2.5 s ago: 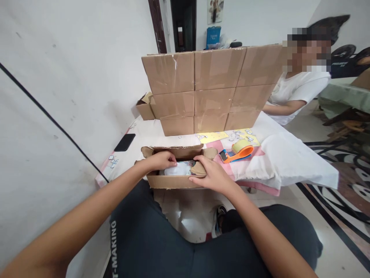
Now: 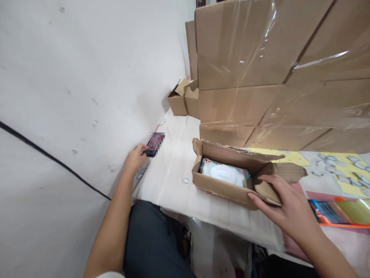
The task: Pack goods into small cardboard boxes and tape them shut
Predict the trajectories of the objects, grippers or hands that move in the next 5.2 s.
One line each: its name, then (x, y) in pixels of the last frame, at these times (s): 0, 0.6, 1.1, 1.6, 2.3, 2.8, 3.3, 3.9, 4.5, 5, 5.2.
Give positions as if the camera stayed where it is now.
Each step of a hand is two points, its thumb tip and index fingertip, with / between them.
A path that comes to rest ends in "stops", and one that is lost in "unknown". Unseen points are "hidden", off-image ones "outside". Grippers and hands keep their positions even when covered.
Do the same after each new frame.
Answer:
small cardboard box: (234, 175) (234, 175) (234, 176) (233, 175) (230, 176) (230, 176) (230, 175) (233, 178) (231, 186) stops
left hand: (144, 155)/(148, 148) (143, 159)/(146, 154) (143, 158)/(147, 154) (143, 156)/(144, 150) (145, 155)/(145, 148) (147, 150)/(150, 144) (148, 151)/(153, 147) (163, 147)/(169, 144) (198, 160)/(196, 149) (208, 174)/(194, 142) (205, 172)/(193, 142)
right hand: (251, 192)/(257, 181) (251, 192)/(257, 180) (251, 193)/(258, 181) (251, 193)/(258, 182) (251, 195)/(259, 183) (251, 194)/(258, 182) (251, 193)/(258, 182) (253, 197)/(271, 181) outside (369, 217)/(368, 194) outside

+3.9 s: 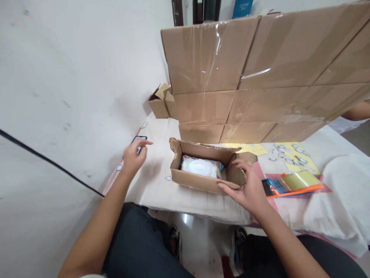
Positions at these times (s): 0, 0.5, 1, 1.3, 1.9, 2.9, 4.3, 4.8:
orange and blue tape dispenser: (293, 185) (293, 185) (289, 185) (288, 182) hidden (299, 215) hidden (297, 214)
left hand: (144, 147)/(150, 144) (177, 155)/(174, 146) (185, 166)/(172, 139) (183, 165)/(171, 140) (172, 156)/(163, 137) (296, 233)/(290, 230) (317, 264)/(294, 261) (287, 237)/(277, 232)
right hand: (221, 180)/(233, 165) (319, 175)/(308, 168) (300, 184)/(299, 168) (301, 182)/(316, 177) unknown

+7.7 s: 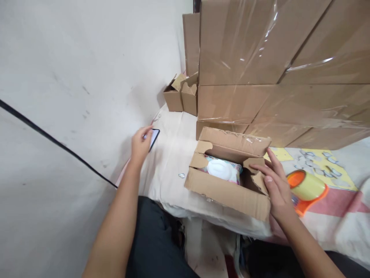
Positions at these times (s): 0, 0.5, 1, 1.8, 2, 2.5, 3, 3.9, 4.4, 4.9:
left hand: (153, 136)/(157, 131) (144, 145)/(145, 141) (138, 147)/(141, 140) (138, 140)/(138, 140) (141, 141)/(140, 141) (138, 139)/(137, 139) unknown

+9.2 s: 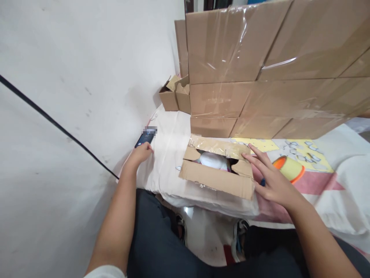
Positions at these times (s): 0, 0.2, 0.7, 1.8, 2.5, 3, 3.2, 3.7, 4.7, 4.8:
left hand: (149, 152)/(151, 150) (154, 158)/(156, 158) (156, 142)/(154, 140) (157, 134)/(147, 128) (155, 135)/(146, 131) (155, 135)/(145, 132) (155, 135)/(145, 131) (181, 147)/(179, 150) (164, 145)/(165, 148) (164, 145)/(164, 148)
right hand: (248, 179)/(243, 155) (248, 179)/(243, 155) (257, 176)/(253, 151) (285, 177)/(287, 150) (298, 179)/(304, 152) (286, 178)/(289, 151) (281, 178)/(283, 152) (265, 177)/(263, 153) (249, 174)/(252, 146) (249, 174)/(252, 146)

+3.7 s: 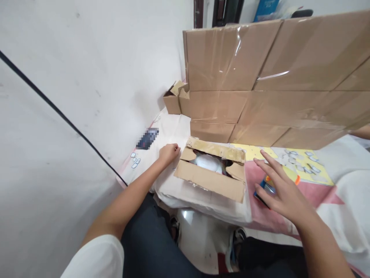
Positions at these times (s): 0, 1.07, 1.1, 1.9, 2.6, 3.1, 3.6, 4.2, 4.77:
small cardboard box: (212, 169) (211, 169) (211, 169) (212, 169) (212, 169) (210, 169) (210, 168) (213, 177) (219, 176)
orange and blue tape dispenser: (271, 187) (271, 187) (271, 187) (271, 187) (271, 187) (271, 187) (278, 188) (279, 193) (288, 204)
left hand: (180, 149)/(178, 152) (164, 146)/(165, 150) (164, 146)/(164, 150) (165, 145)/(164, 148) (154, 138)/(150, 140) (158, 139)/(156, 142) (188, 140)/(189, 141) (200, 178)/(208, 173) (213, 168)/(214, 158)
right hand: (256, 184)/(254, 159) (242, 179)/(245, 152) (242, 179)/(245, 152) (243, 180)/(244, 155) (243, 180)/(242, 156) (252, 178)/(253, 155) (285, 178)/(308, 172) (277, 183)/(280, 179) (288, 189)/(281, 186)

